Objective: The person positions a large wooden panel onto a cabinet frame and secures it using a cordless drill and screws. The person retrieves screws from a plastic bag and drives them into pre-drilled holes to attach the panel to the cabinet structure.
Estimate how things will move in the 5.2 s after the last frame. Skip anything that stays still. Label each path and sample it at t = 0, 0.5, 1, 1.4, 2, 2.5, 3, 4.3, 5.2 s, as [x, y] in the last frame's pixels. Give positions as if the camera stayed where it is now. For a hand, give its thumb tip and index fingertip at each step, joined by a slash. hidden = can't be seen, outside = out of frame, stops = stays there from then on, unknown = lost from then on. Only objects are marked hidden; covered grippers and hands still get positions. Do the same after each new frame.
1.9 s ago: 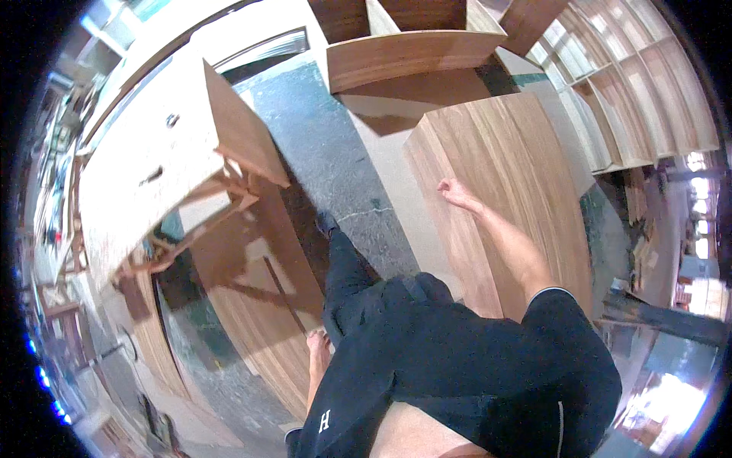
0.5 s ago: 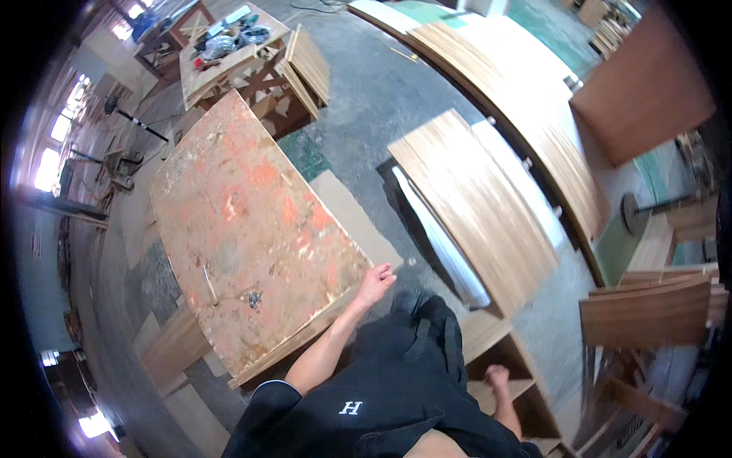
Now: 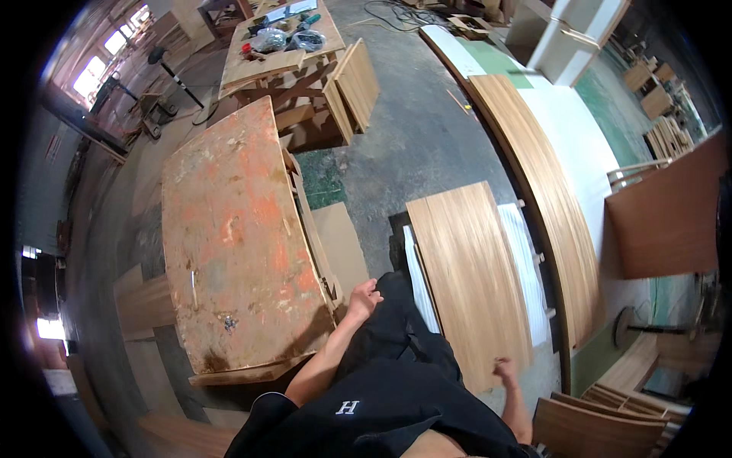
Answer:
teal and black DCA cordless drill: [297, 32] [297, 32] [297, 32] [297, 32] [297, 32] [287, 35] outside [442, 36] outside
left hand: [378, 293]/[376, 280] [325, 191]/[326, 192] [317, 117]/[317, 120] [322, 106]/[320, 102] [287, 99]/[286, 99] [288, 109]/[287, 110] [329, 63]/[328, 65] outside outside
right hand: [496, 363]/[494, 360] [458, 216]/[456, 216] [440, 152]/[440, 154] [391, 61]/[392, 65] [305, 35]/[310, 36] [290, 39]/[294, 38] outside [436, 37]/[439, 42] outside

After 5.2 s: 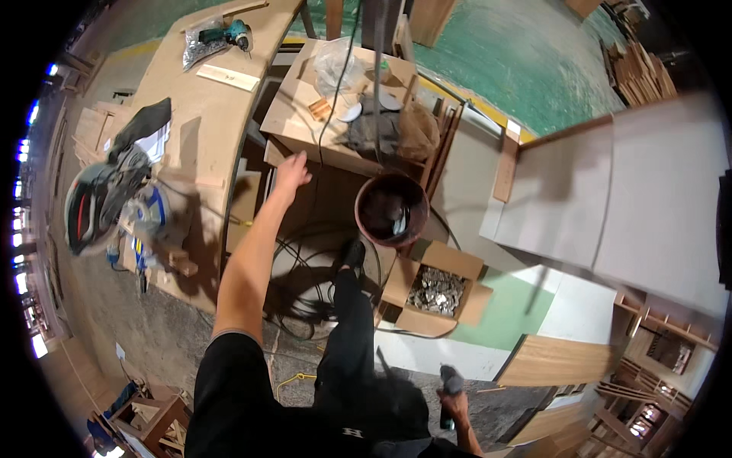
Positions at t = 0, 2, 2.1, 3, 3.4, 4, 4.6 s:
teal and black DCA cordless drill: [451, 387] outside outside outside outside outside outside
translucent white plastic bag of screws: [337, 65] [451, 452] [448, 454] outside outside outside outside
left hand: [303, 152]/[303, 165] outside outside outside outside outside outside
right hand: [437, 390]/[449, 392] outside outside outside outside outside outside

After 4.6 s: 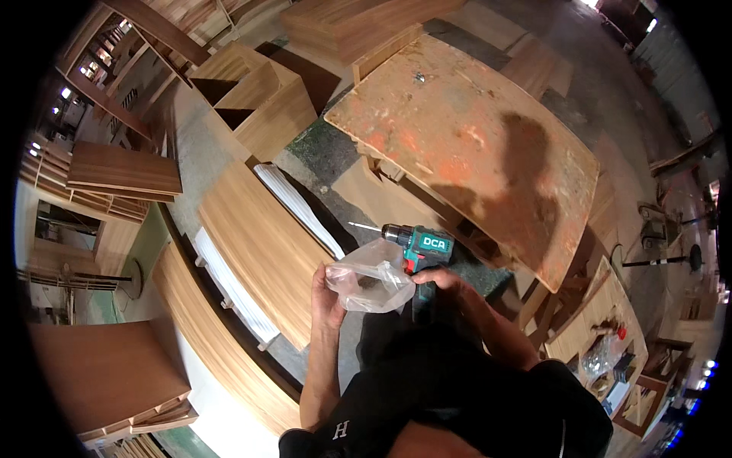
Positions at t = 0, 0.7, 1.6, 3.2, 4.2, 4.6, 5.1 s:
teal and black DCA cordless drill: [424, 251] [327, 81] [340, 14] [349, 9] [441, 16] [447, 9] outside
translucent white plastic bag of screws: [371, 278] [285, 90] [310, 20] [325, 29] [356, 13] outside outside
left hand: [320, 267]/[337, 267] [260, 82]/[272, 82] [299, 19]/[301, 21] [326, 31]/[327, 33] [361, 11]/[358, 13] outside outside
right hand: [416, 277]/[405, 264] [314, 87]/[319, 89] [328, 18]/[333, 19] [341, 8]/[342, 10] [434, 13]/[439, 18] [442, 5]/[444, 9] outside

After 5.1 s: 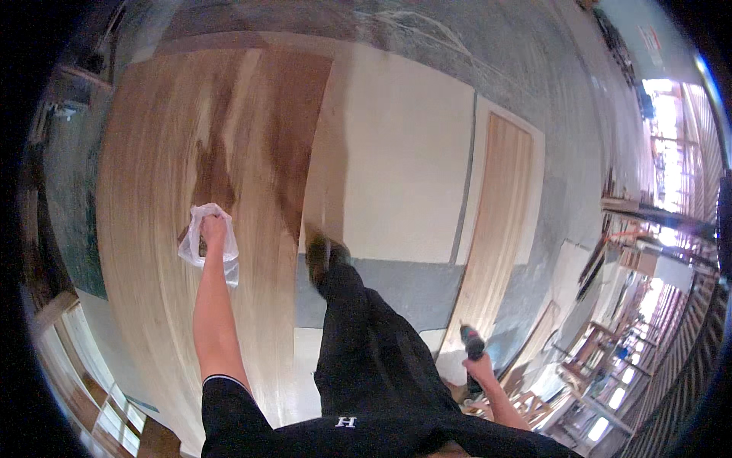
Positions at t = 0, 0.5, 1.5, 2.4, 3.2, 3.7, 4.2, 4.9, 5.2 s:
teal and black DCA cordless drill: [472, 346] [469, 88] outside [243, 3] [247, 56] [248, 62] stops
translucent white plastic bag of screws: [209, 242] [213, 236] [200, 194] stops
small metal screw: hidden hidden [296, 75] [295, 42] [297, 63] [300, 67] stops
left hand: [214, 216]/[212, 224] [223, 233]/[222, 234] [289, 88]/[292, 80] [294, 40]/[287, 34] [299, 59]/[291, 70] [294, 62]/[296, 64] [294, 62]/[296, 64] [292, 64]/[294, 66] [296, 60]/[296, 60]
right hand: [462, 361]/[467, 356] [464, 111]/[464, 106] outside outside [248, 41]/[242, 46] [248, 46]/[243, 51] [245, 48]/[240, 54] stops

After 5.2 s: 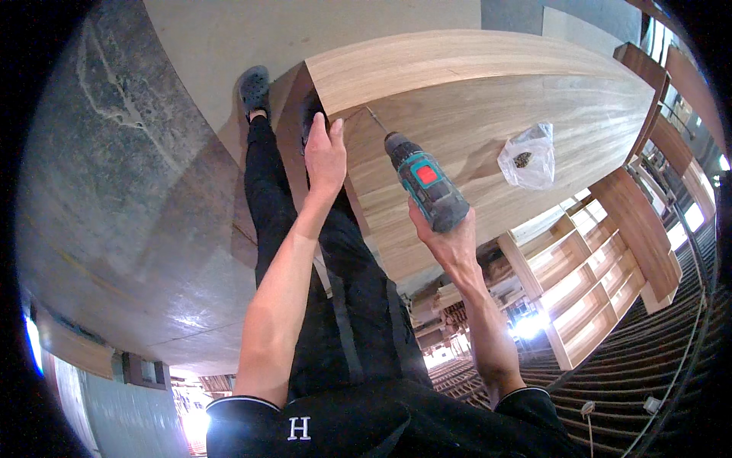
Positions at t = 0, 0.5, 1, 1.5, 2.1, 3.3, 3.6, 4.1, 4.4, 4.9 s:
teal and black DCA cordless drill: [427, 183] [429, 176] [425, 177] [425, 173] [425, 178] [424, 170] [423, 170] [417, 174] stops
left hand: [338, 119]/[323, 116] [364, 105]/[376, 112] [336, 101]/[343, 101] [331, 103]/[346, 108] [334, 107]/[346, 108] [347, 111]/[337, 107] [348, 112]/[332, 109] stops
right hand: [413, 210]/[425, 207] [413, 206]/[428, 203] [413, 210]/[430, 202] [420, 212]/[431, 196] [424, 216]/[432, 195] [427, 205]/[437, 182] [428, 205]/[437, 177] [426, 199]/[432, 174] [424, 196]/[435, 179] [421, 195]/[434, 176]

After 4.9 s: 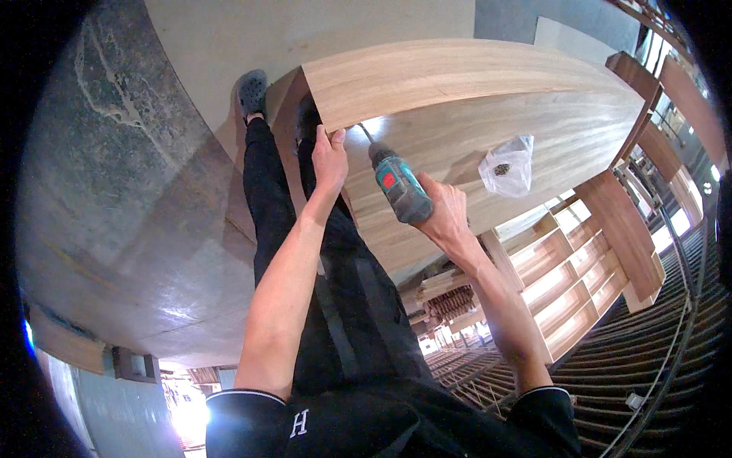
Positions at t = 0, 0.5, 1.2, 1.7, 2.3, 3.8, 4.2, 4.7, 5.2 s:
teal and black DCA cordless drill: [400, 184] [405, 180] [389, 204] [378, 294] [363, 301] [432, 301] [440, 293] [444, 290] [435, 300]
translucent white plastic bag of screws: [507, 167] [507, 167] [507, 167] [507, 167] [495, 125] hidden hidden [506, 168] [506, 168]
left hand: [340, 128]/[329, 125] [341, 127]/[330, 126] [328, 115]/[316, 117] [437, 137]/[439, 127] [485, 106]/[480, 103] [404, 262]/[402, 261] [400, 270]/[399, 269] [395, 277]/[393, 277] [396, 276]/[396, 275]
right hand: [407, 206]/[418, 189] [423, 189]/[426, 171] [418, 210]/[418, 199] [379, 307]/[385, 294] [360, 317]/[366, 304] [424, 308]/[425, 305] [433, 300]/[435, 296] [437, 297]/[438, 293] [436, 302]/[433, 296]

